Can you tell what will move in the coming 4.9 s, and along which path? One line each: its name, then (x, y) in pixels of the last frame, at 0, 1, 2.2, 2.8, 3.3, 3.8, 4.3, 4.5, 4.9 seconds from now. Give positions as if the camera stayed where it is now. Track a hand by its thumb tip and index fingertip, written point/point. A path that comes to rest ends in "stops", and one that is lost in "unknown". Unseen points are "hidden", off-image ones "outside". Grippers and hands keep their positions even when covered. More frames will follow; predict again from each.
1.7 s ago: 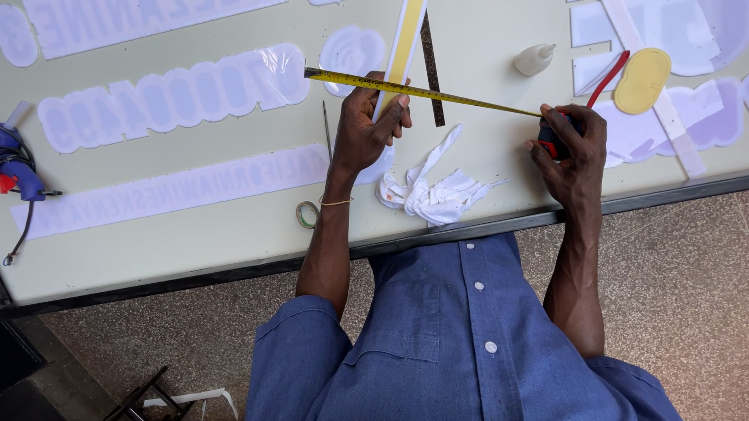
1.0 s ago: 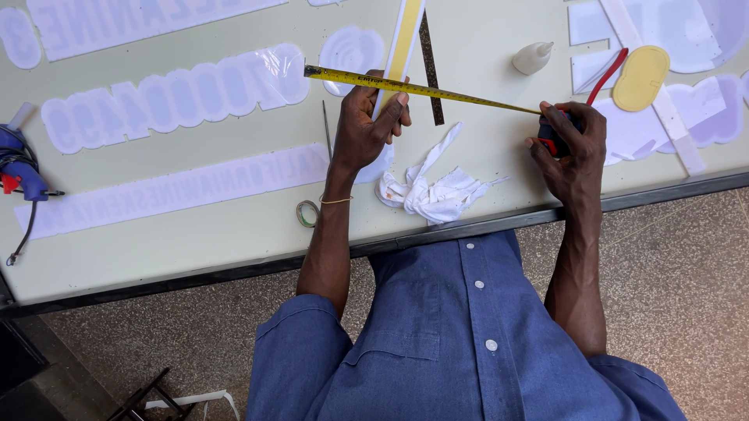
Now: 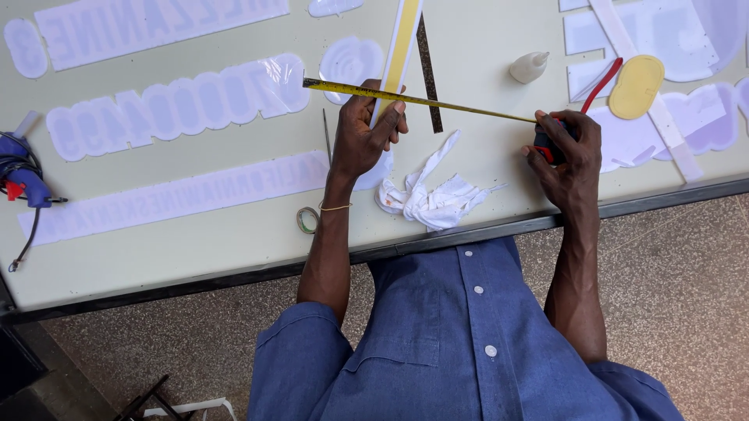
black and red tape measure: (552, 141) (553, 140) (623, 140) (610, 124) (591, 147) (589, 150) (591, 146) (589, 144) (585, 142)
long white and yellow acrylic strip: (400, 49) (405, 35) (326, 52) (346, 66) stops
left hand: (401, 105)/(405, 94) (401, 106)/(406, 96) (323, 99)/(314, 87) (410, 118)/(409, 124) (401, 115)/(413, 115) (401, 114)/(404, 114) (412, 113)/(414, 116) (421, 114)/(416, 117) (420, 110)/(418, 119)
right hand: (526, 148)/(540, 113) (526, 147)/(540, 112) (606, 155)/(600, 118) (588, 135)/(596, 97) (568, 150)/(582, 119) (571, 155)/(578, 124) (566, 152)/(580, 120) (561, 146)/(580, 118) (556, 141)/(577, 116)

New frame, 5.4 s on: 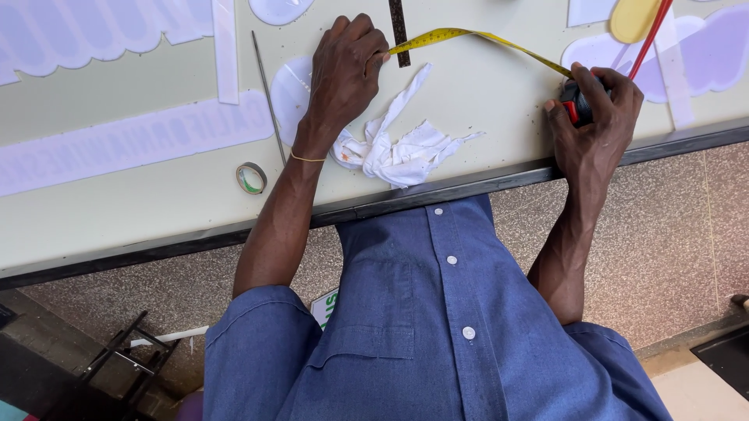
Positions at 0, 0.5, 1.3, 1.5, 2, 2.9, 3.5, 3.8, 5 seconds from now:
black and red tape measure: (579, 102) (578, 103) (581, 103) (576, 105) (579, 106) (565, 116) (576, 129) (591, 133) (457, 117)
long white and yellow acrylic strip: (225, 47) (225, 47) (225, 47) (225, 47) (225, 47) (225, 47) (225, 47) (225, 47) outside
left hand: (381, 47)/(377, 60) (380, 46)/(377, 61) (381, 51)/(380, 60) (380, 52)/(380, 55) (366, 56)/(375, 50) (372, 63)/(384, 60) (399, 64)/(384, 28) (381, 54)/(356, 16) (241, 37)/(225, 26)
right hand: (549, 100)/(574, 66) (551, 102)/(573, 66) (546, 108)/(573, 72) (549, 106)/(570, 72) (546, 114)/(586, 66) (536, 127)/(559, 86) (539, 130)/(553, 97) (546, 130)/(565, 93) (437, 132)/(446, 83)

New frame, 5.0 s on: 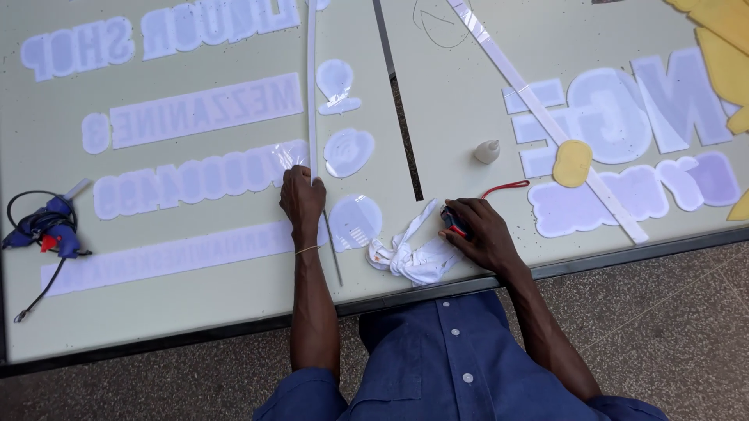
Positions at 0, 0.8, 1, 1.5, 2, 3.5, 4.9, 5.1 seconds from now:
black and red tape measure: (456, 222) (456, 217) (457, 221) (456, 215) (459, 212) (481, 209) stops
long white and yellow acrylic strip: (312, 76) (370, 78) (375, 77) (380, 59) (372, 78) stops
long white and yellow acrylic strip: (537, 109) (537, 109) (537, 109) (537, 109) (537, 109) (630, 95) (320, 104) (309, 107)
left hand: (316, 181)/(308, 175) (371, 158)/(361, 142) (372, 161)/(364, 148) (395, 170)/(369, 148) (410, 175)/(408, 162) (480, 193)/(483, 183) (344, 122)/(360, 115) (321, 121)/(346, 111)
right hand: (443, 233)/(446, 201) (446, 227)/(452, 197) (448, 229)/(454, 199) (447, 228)/(454, 198) (452, 221)/(461, 192) (617, 138)/(619, 131) (421, 227)/(423, 219) (417, 225)/(420, 203)

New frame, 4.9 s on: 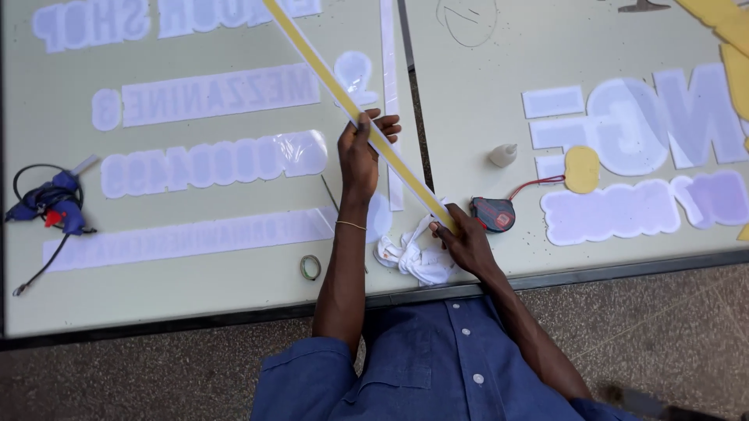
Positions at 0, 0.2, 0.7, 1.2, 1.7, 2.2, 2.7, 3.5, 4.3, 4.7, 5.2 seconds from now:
long white and yellow acrylic strip: (339, 96) (328, 98) (361, 80) (407, 82) (403, 72) (391, 78) (391, 81) (391, 81) (389, 71) (385, 72) (384, 68)
left hand: (363, 116)/(379, 110) (340, 114)/(365, 105) (396, 128)/(386, 89) (393, 151)/(391, 135) (395, 155)/(392, 138) (394, 162)/(390, 143) (396, 164)/(392, 143) (396, 160)/(393, 146) (402, 168)/(394, 148) stops
right hand: (431, 227)/(434, 218) (428, 224)/(432, 203) (449, 204)/(431, 212) (422, 166)/(408, 165) (405, 182)/(423, 157) (399, 187)/(411, 152) (405, 178)/(416, 148) (405, 167)/(407, 146) (410, 168)/(414, 146) (407, 163)/(409, 141) (415, 155)/(413, 140)

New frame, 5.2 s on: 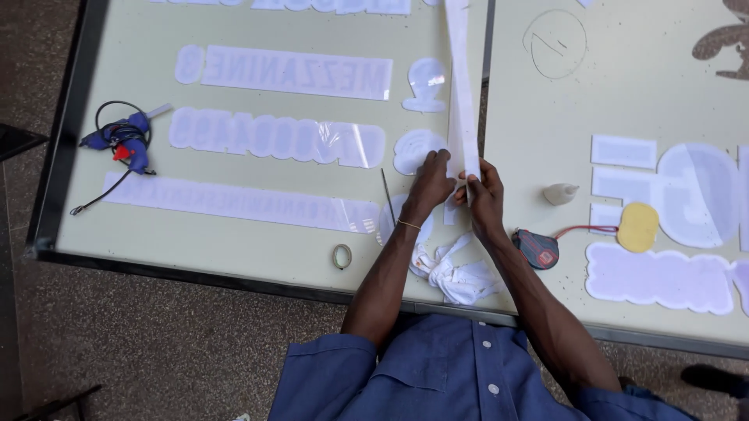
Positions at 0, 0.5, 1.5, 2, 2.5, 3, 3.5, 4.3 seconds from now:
long white and yellow acrylic strip: (463, 82) (474, 82) (455, 112) (456, 141) stops
left hand: (451, 179)/(448, 159) (445, 173)/(446, 159) (455, 168)/(455, 152) (413, 129)/(464, 112) (385, 122)/(421, 101) (378, 210)/(394, 186) (375, 224)/(386, 204) (482, 265)/(483, 234)
right hand: (471, 173)/(472, 158) (452, 196)/(470, 163) (456, 203)/(452, 186) (594, 198)/(542, 162) (607, 201)/(561, 166) (559, 192)/(527, 175) (510, 263)/(519, 236) (540, 246)/(524, 222)

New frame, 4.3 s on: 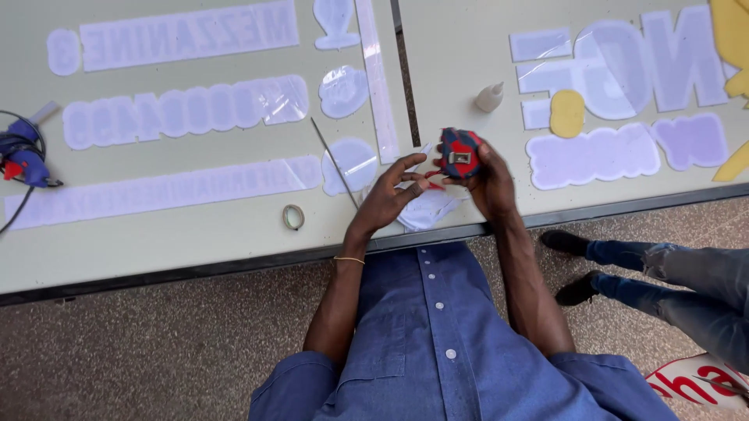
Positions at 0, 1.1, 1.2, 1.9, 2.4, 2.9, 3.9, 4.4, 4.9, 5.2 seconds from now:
black and red tape measure: (460, 153) (699, 127) (699, 127) hidden hidden hidden hidden hidden hidden hidden
small roll of tape: (293, 218) (293, 218) (293, 218) (293, 218) (292, 209) (278, 187) (312, 155) (297, 141) (335, 164) (381, 171)
thin metal file: (335, 164) (335, 164) (335, 164) (335, 164) (319, 169) (339, 119) (350, 160) (372, 168) (386, 188) (433, 146)
knotted white rag: (427, 207) (427, 207) (427, 207) (427, 207) (427, 207) (427, 207) (427, 207) (427, 207) (375, 196) (404, 173)
left hand: (427, 181)/(424, 154) (421, 164)/(419, 145) (417, 163)/(415, 143) (317, 201)/(297, 189) (303, 207)/(289, 192) (259, 190)/(269, 170) (326, 164)/(298, 146) (310, 150)/(292, 146) (335, 158)/(338, 145) (376, 161)/(387, 147)
right hand: (477, 148)/(459, 132) (551, 127)/(542, 120) (531, 128)/(522, 121) (354, 182)/(345, 164) (359, 175)/(339, 147) (346, 128)/(344, 129) (331, 155)/(333, 158) (355, 183)/(357, 186) (390, 193)/(376, 183) (410, 162)/(408, 145)

